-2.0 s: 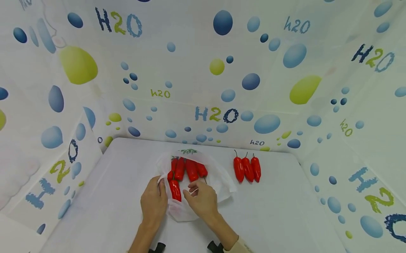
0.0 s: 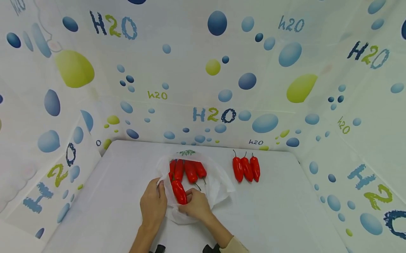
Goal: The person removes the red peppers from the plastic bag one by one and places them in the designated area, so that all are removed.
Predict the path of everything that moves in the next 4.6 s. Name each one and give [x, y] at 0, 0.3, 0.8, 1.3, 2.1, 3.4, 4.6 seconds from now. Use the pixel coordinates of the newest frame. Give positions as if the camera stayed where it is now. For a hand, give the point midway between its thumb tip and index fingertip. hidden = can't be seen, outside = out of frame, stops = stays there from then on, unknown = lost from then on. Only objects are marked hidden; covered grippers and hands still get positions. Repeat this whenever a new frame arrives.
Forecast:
red pepper: [180, 193] [180, 189] [187, 186] [191, 181] [204, 171] [226, 164] [229, 171]
right hand: [177, 202] [176, 199] [181, 191] [186, 187] [200, 176] [222, 168] [226, 177]

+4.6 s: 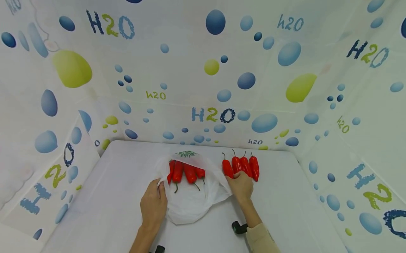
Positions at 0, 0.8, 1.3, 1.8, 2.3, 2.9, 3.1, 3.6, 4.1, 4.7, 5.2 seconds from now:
red pepper: [228, 171] [235, 171] [241, 171] stops
red pepper: [237, 167] [243, 167] [248, 168] stops
red pepper: [246, 167] [251, 167] [256, 168] stops
red pepper: [254, 168] [259, 169] [264, 169] stops
right hand: [225, 177] [230, 181] [236, 181] [237, 178] [233, 170] [209, 177] [203, 180] [197, 179] stops

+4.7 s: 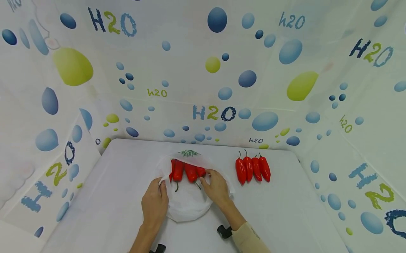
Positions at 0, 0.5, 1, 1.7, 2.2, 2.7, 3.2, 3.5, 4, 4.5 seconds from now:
red pepper: [200, 171] [201, 170] [200, 169] [200, 169] [202, 168] [203, 167] [205, 164] [207, 164] [213, 161] [225, 159]
right hand: [198, 174] [198, 175] [199, 175] [198, 174] [200, 173] [202, 174] [205, 173] [208, 174] [214, 171] [226, 170]

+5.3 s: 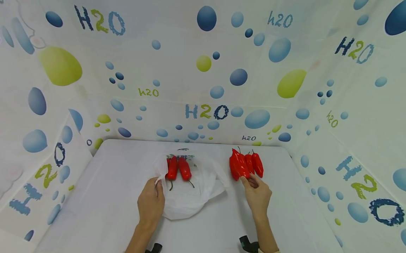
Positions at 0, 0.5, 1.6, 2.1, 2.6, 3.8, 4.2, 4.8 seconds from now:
red pepper: [240, 165] [250, 172] [263, 184] [266, 189] stops
right hand: [240, 175] [250, 182] [263, 194] [267, 199] [266, 199] [270, 198] [262, 190] [241, 182]

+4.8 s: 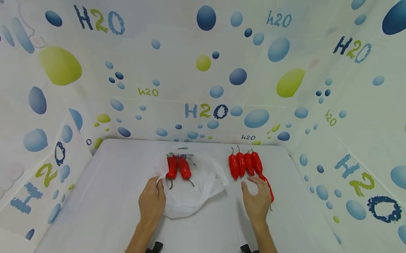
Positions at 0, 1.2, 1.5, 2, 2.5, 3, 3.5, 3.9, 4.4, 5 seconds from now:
right hand: [241, 180] [205, 178] [200, 177] [191, 177] [185, 175] stops

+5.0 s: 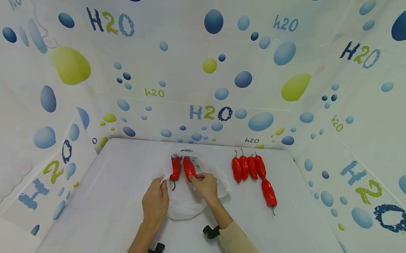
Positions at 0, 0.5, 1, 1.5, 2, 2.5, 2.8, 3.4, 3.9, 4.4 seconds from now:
red pepper: [189, 169] [191, 169] [193, 169] [197, 170] [204, 172] [209, 175] [214, 176] [226, 177] [237, 180] [246, 185]
right hand: [188, 177] [190, 177] [193, 177] [196, 178] [203, 180] [208, 185] [212, 186] [225, 187] [235, 190] [243, 193]

